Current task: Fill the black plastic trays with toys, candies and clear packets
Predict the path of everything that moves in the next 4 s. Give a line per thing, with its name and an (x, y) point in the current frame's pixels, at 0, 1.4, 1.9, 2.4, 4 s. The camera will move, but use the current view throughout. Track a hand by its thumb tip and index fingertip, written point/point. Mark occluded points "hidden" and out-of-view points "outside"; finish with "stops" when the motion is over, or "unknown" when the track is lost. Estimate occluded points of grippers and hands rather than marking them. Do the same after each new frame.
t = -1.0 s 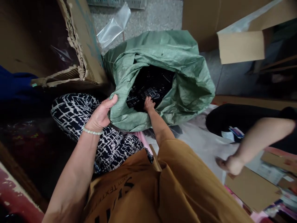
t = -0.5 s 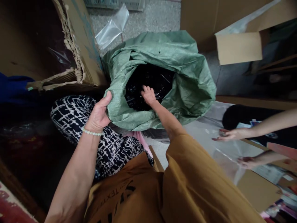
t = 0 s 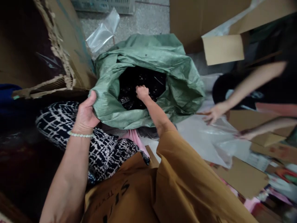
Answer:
green woven sack: (148, 81) (135, 91) stops
large clear plastic bag: (207, 136) hidden (189, 136) (180, 154) (169, 135)
left hand: (93, 87)/(102, 88) (93, 112)/(80, 97) (124, 125)/(121, 114) (161, 158)/(151, 138) (159, 136)/(157, 125)

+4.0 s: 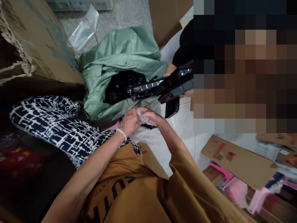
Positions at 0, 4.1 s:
large clear plastic bag: (146, 119) (141, 107)
left hand: (142, 123)/(140, 113) (127, 117)/(132, 109)

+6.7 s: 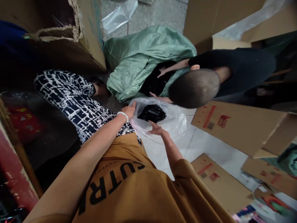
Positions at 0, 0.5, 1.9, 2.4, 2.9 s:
large clear plastic bag: (157, 118) (158, 118) (147, 111) (135, 123) (88, 170)
left hand: (135, 116)/(134, 111) (133, 113)/(133, 97) (130, 115)/(129, 110) unknown
right hand: (146, 132)/(147, 123) (155, 150)/(149, 132) unknown

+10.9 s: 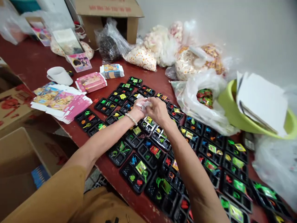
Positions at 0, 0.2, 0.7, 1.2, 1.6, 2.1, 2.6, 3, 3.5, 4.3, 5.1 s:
bunch of small clear packets: (142, 104) (135, 96) (105, 97) (93, 102) (92, 104) (89, 106) (84, 107) (85, 105) (83, 106) stops
small clear packet: hidden hidden hidden (156, 77) (152, 88) (149, 93) stops
small clear packet: hidden hidden hidden hidden hidden (156, 84) (144, 99) (142, 90) (134, 94) (135, 96) (135, 96)
small clear packet: hidden hidden hidden hidden hidden hidden hidden hidden hidden (140, 83) (130, 80)
right hand: (149, 106)/(146, 101) (147, 90)/(147, 87) (148, 88)/(147, 88) (151, 81)/(151, 84) (151, 92)/(152, 93) (153, 89)/(154, 91) (146, 99)/(145, 101) (140, 89)/(142, 91) (132, 93)/(136, 94) (139, 76)/(142, 75) (143, 75)/(143, 75)

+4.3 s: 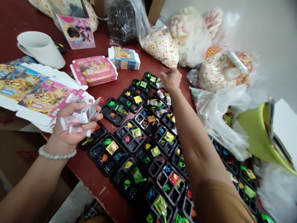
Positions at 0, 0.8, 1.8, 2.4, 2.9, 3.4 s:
bunch of small clear packets: (80, 118) (82, 114) (89, 117) (90, 112) (93, 111) (109, 118)
small clear packet: (160, 85) (147, 78) stops
small clear packet: hidden hidden (139, 86) (120, 82) (135, 84) hidden
left hand: (87, 108)/(97, 106) (88, 105)/(95, 100) (95, 108)/(98, 105) (96, 103)/(99, 100) (100, 101)/(101, 99) (116, 108)/(115, 105)
right hand: (162, 75)/(164, 75) (164, 74)/(162, 73) (140, 81)/(136, 76) (122, 82)/(123, 81) (138, 85)/(136, 82) (104, 97)/(99, 97)

